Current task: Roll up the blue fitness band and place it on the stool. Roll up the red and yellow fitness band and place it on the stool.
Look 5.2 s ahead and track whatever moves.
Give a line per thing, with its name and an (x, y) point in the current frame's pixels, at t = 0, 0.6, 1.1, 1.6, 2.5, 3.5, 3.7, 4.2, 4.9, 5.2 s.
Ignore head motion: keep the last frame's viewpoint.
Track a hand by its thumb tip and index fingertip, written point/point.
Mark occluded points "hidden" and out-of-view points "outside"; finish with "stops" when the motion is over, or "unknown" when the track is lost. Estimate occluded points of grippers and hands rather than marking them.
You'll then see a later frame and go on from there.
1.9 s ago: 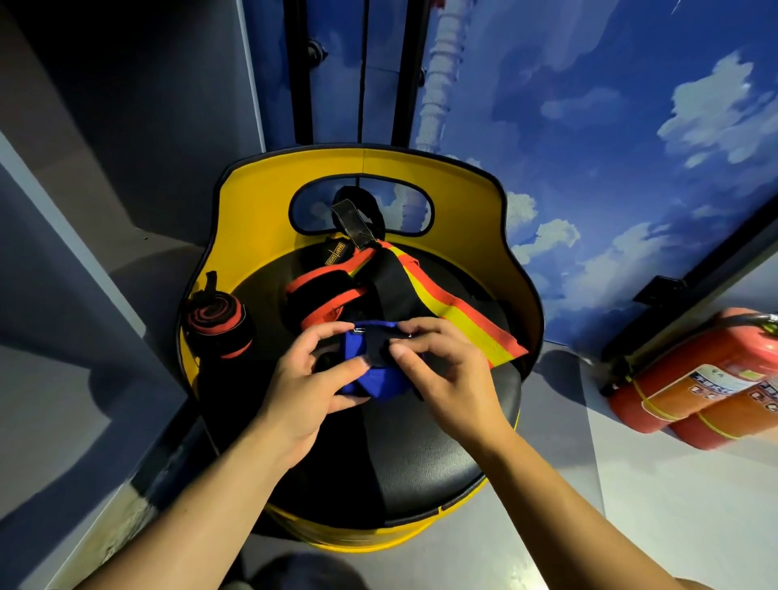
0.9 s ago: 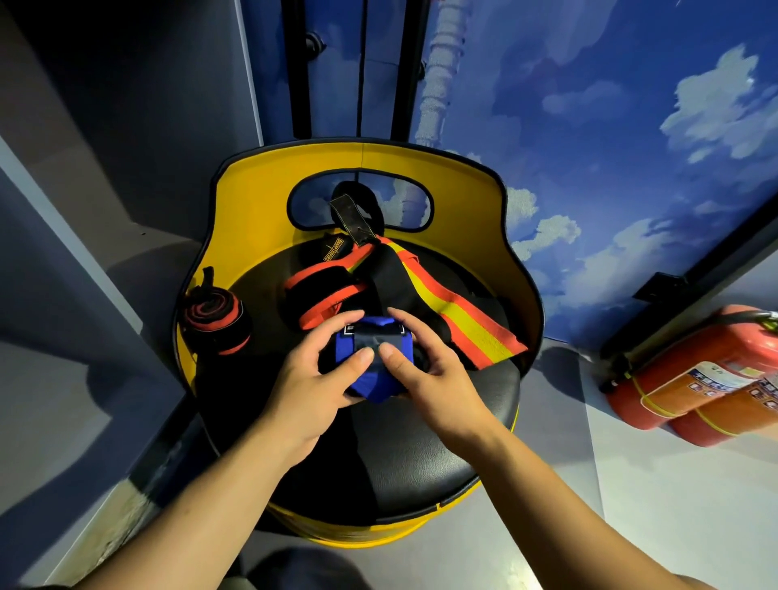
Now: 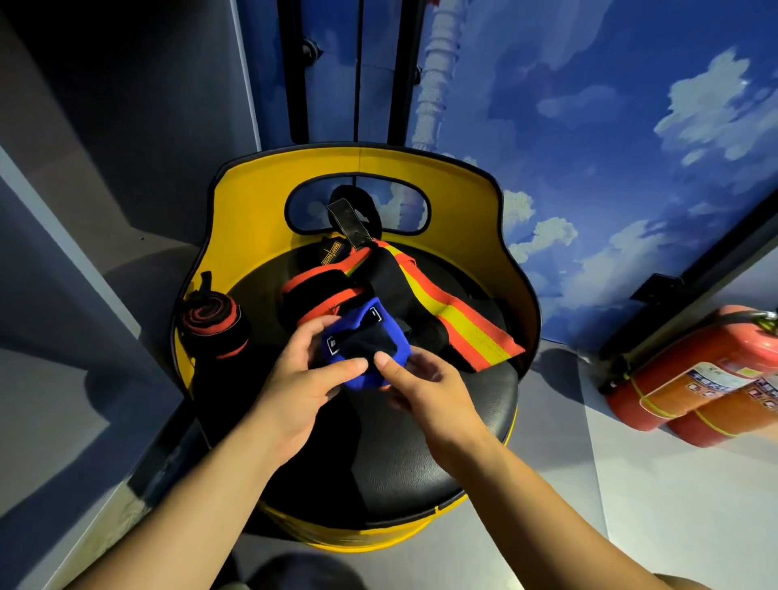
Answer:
blue fitness band: (366, 346) (361, 388) (360, 380) (365, 374) (265, 345) stops
red and yellow fitness band: (323, 288) (323, 288) (323, 288) (323, 288) (323, 288) (323, 288) (323, 288) (323, 288) (332, 279) (363, 248)
left hand: (364, 367)/(349, 322) (350, 415)/(329, 369) (355, 403)/(326, 364) (354, 403)/(330, 365) (258, 375)/(244, 352) (264, 352)/(265, 355) (302, 360)/(302, 382) (371, 313)/(374, 318) (335, 260)/(330, 256) (364, 215)/(360, 208)
right hand: (379, 359)/(378, 352) (366, 424)/(386, 384) (363, 410)/(380, 363) (369, 406)/(391, 361) (270, 370)/(287, 337) (308, 353)/(309, 351) (347, 369)/(354, 382) (422, 341)/(422, 354) (355, 282)/(358, 289) (397, 234)/(405, 228)

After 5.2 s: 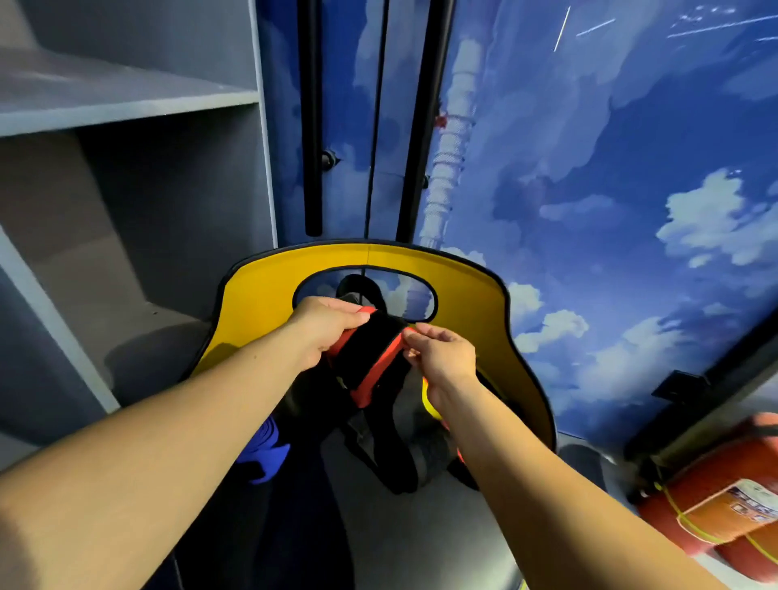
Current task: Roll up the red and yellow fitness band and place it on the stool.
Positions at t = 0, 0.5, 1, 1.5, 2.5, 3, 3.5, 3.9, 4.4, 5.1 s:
red and yellow fitness band: (366, 353) (453, 294) (516, 384) hidden hidden hidden hidden outside (379, 530) (380, 472)
red and yellow fitness band: (432, 399) (432, 399) (432, 399) (432, 399) (432, 399) (432, 399) (432, 399) (432, 399) (446, 414) (467, 437)
left hand: (369, 317)/(365, 309) (420, 240)/(414, 229) (441, 201)/(434, 197) (529, 330)/(524, 303) unknown
right hand: (402, 337)/(410, 331) (493, 235)/(493, 215) (554, 291)/(516, 303) outside/(600, 298) unknown

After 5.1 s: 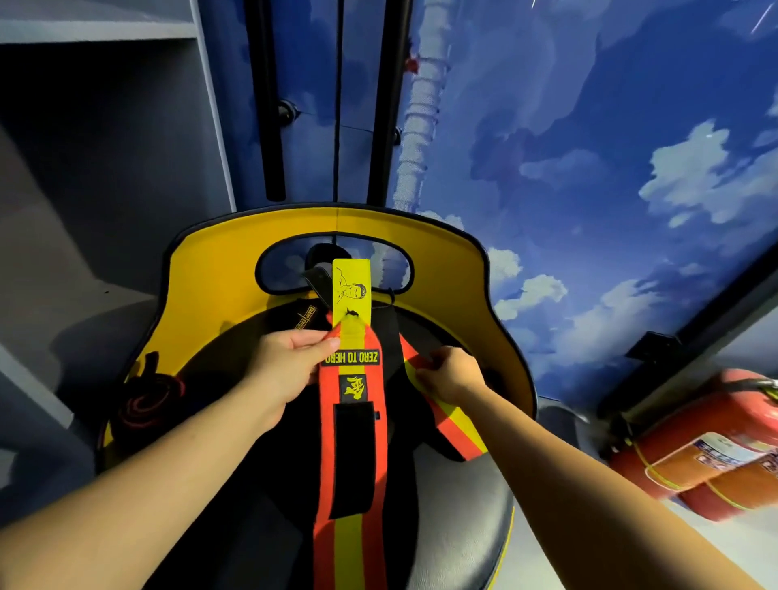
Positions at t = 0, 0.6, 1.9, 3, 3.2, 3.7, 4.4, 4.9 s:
red and yellow fitness band: (353, 453) (342, 445) (293, 447) (302, 443) (307, 441) (323, 428) (336, 307) (351, 398)
red and yellow fitness band: (445, 408) (426, 351) (400, 393) (411, 461) (399, 485) hidden hidden hidden
left hand: (338, 340)/(338, 333) (320, 331)/(318, 325) (251, 335)/(245, 331) (263, 321)/(264, 315) (275, 318)/(273, 311) (294, 289)/(294, 282) (301, 61)/(292, 68) outside
right hand: (418, 369)/(427, 363) (421, 307)/(429, 312) (328, 367)/(324, 354) (406, 314)/(402, 305) (421, 301)/(415, 298) (447, 238)/(443, 247) (590, 33)/(588, 65) unknown

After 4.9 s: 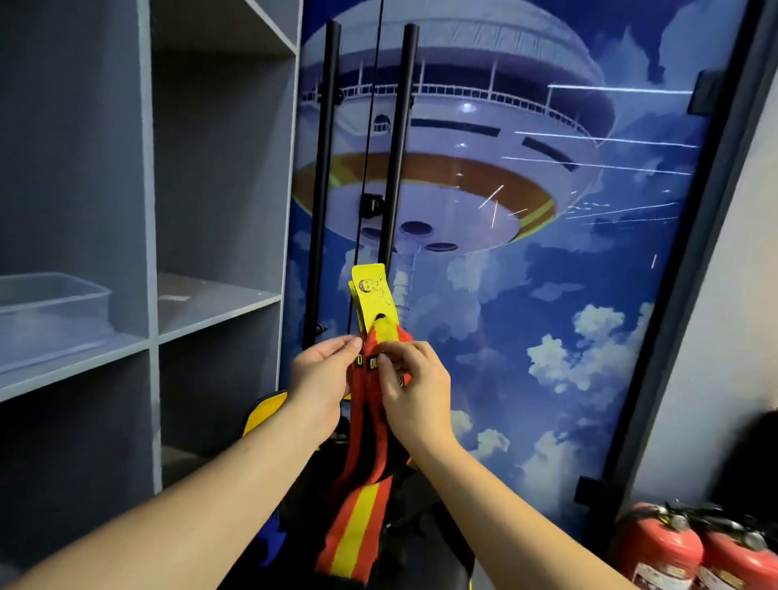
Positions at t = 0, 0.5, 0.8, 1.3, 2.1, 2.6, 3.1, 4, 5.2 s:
red and yellow fitness band: (356, 432) (354, 446) (354, 452) (342, 446) (350, 446) (331, 452) (353, 450) outside (320, 571)
red and yellow fitness band: (379, 450) (396, 441) (399, 450) (372, 442) (362, 446) (366, 460) (361, 451) outside (329, 569)
left hand: (360, 344)/(363, 339) (370, 351)/(376, 334) (359, 350)/(368, 333) (343, 344)/(358, 327) (353, 337)/(356, 326) (349, 309)/(360, 300) (351, 320)/(354, 312) (337, 448)/(338, 454) (308, 460)/(303, 463)
right hand: (379, 356)/(377, 347) (388, 354)/(412, 346) (417, 335)/(411, 346) (394, 329)/(388, 337) (387, 333)/(388, 331) (381, 308)/(375, 302) (387, 317)/(384, 311) (371, 445)/(368, 446) (333, 470)/(335, 463)

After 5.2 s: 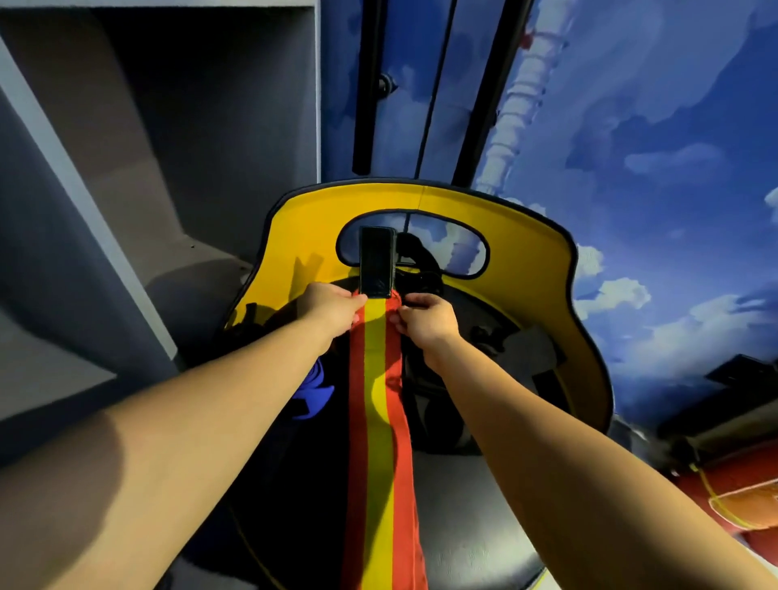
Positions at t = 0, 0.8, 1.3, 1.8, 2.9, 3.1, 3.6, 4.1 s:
red and yellow fitness band: (379, 432) (374, 464) (374, 457) (377, 462) (378, 444) (378, 441) stops
red and yellow fitness band: (391, 432) (390, 465) (384, 458) (383, 462) (385, 444) (385, 441) stops
left hand: (364, 293)/(357, 297) (345, 436)/(355, 446) (339, 546)/(332, 527) (357, 572)/(347, 549) (376, 575)/(380, 542) (376, 574)/(376, 551) (375, 537)/(371, 537) (377, 573)/(365, 545)
right hand: (401, 311)/(403, 301) (410, 458)/(402, 442) (430, 569)/(424, 542) outside/(410, 560) (404, 577)/(400, 545) (403, 574)/(400, 549) (406, 546)/(407, 534) (409, 568)/(410, 537)

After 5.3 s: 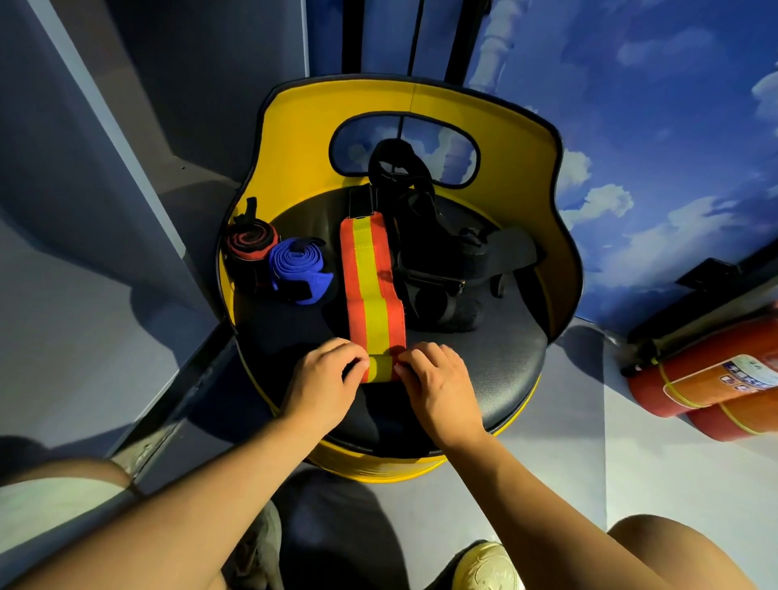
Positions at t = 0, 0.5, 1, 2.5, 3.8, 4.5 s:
left hand: (362, 363)/(365, 362) (360, 385)/(362, 361) (357, 362)/(354, 349) (360, 360)/(354, 347) (352, 335)/(344, 325) (345, 355)/(341, 347)
right hand: (401, 363)/(404, 359) (402, 384)/(399, 359) (398, 362)/(404, 357) (399, 376)/(399, 344) (393, 331)/(397, 329) (390, 360)/(393, 353)

